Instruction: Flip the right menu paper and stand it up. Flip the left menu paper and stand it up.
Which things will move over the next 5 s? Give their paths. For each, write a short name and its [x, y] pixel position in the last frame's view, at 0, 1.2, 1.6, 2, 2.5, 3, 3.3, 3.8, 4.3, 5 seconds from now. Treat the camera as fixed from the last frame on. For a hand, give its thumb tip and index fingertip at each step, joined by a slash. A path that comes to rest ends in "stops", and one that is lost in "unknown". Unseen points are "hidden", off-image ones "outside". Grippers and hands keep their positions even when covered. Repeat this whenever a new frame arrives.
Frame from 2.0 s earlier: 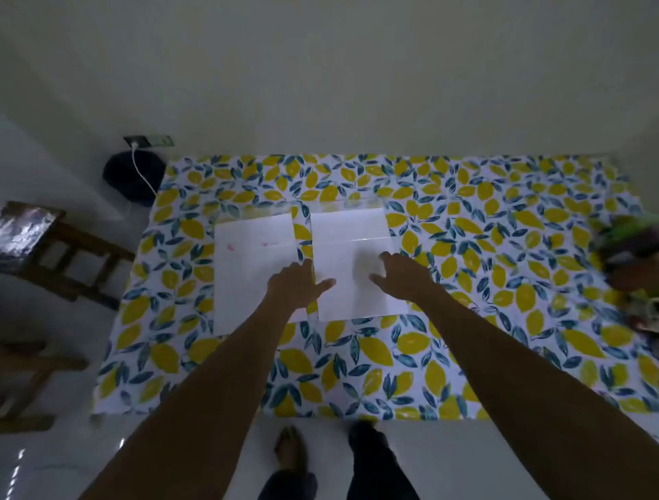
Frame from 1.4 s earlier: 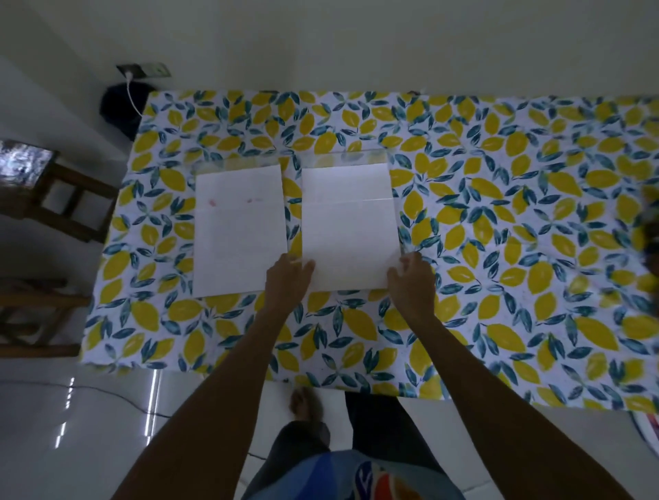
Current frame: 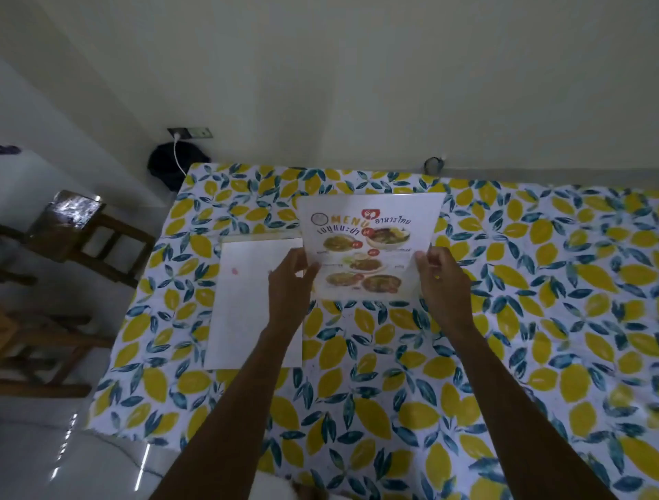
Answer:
Chinese food menu in clear stand: [254, 301] [254, 301] [254, 302] [240, 317] [203, 356] [223, 266] [243, 248] [252, 245] [248, 245] [237, 250]
left hand: [318, 262]/[314, 259] [231, 328]/[225, 314] [209, 360]/[201, 354] [180, 365]/[175, 374] [106, 389]/[99, 375] [154, 266]/[157, 266] [183, 245]/[180, 256] [194, 258]/[195, 263] [190, 260]/[193, 262] [233, 323]/[204, 294]
right hand: [419, 255]/[423, 265] [332, 332]/[341, 331] [281, 352]/[293, 348] [265, 367]/[286, 349] [237, 410]/[255, 373] [264, 266]/[272, 265] [283, 278]/[281, 281] [287, 271]/[289, 280] [284, 274]/[289, 282] [304, 308]/[315, 290]

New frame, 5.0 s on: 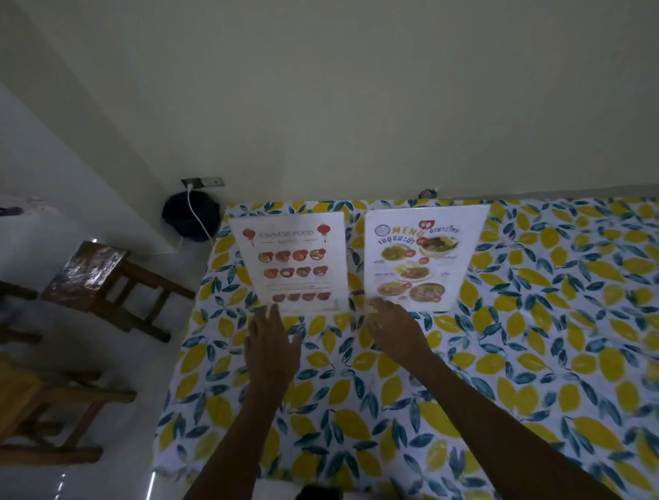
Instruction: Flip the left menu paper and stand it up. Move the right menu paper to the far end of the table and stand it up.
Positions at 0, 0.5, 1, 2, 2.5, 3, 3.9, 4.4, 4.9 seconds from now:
Thai food menu in clear stand: [419, 260] [419, 260] [416, 258] [638, 183] outside outside outside stops
left hand: [302, 337]/[273, 312] [386, 335]/[362, 308] [381, 275]/[361, 265] [588, 201]/[571, 196] outside outside outside outside [573, 267]/[540, 256]
right hand: [368, 316]/[373, 300] [471, 316]/[470, 291] [480, 285]/[480, 272] outside outside outside outside outside [617, 255]/[609, 234]

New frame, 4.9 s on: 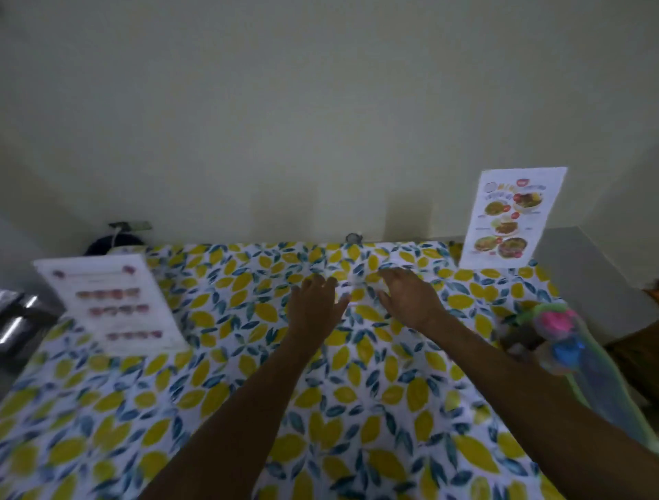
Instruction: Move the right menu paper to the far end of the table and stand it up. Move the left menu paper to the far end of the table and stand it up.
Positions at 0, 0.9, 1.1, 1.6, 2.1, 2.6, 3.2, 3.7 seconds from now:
Chinese food menu in clear stand: [115, 307] [115, 307] [124, 304] [102, 260] [99, 219] [103, 220] [95, 219] [76, 216]
left hand: [347, 301]/[329, 292] [86, 357]/[70, 354] [77, 335]/[56, 319] [66, 272]/[60, 271] [71, 230]/[70, 232] [76, 231]/[72, 233] [77, 236]/[74, 234] [68, 230]/[65, 228]
right hand: [378, 290]/[382, 272] [151, 334]/[176, 312] [154, 324]/[165, 325] [143, 272]/[137, 278] [134, 235]/[142, 241] [142, 237]/[151, 240] [140, 239]/[152, 238] [152, 239]/[170, 237]

